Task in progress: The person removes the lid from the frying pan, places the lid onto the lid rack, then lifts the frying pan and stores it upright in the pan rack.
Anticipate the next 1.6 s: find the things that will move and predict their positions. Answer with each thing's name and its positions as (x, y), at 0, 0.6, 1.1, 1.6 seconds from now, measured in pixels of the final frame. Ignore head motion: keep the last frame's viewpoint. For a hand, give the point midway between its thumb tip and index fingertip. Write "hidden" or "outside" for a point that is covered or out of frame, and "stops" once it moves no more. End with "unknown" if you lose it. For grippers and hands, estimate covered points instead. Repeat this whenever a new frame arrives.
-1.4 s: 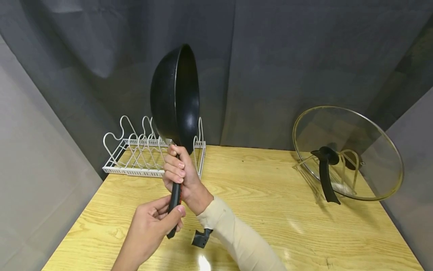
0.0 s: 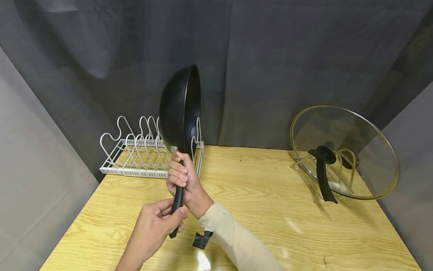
black frying pan: (181, 119) (184, 125) (185, 129) (186, 131)
right hand: (186, 156) (190, 161) (192, 164) (193, 165)

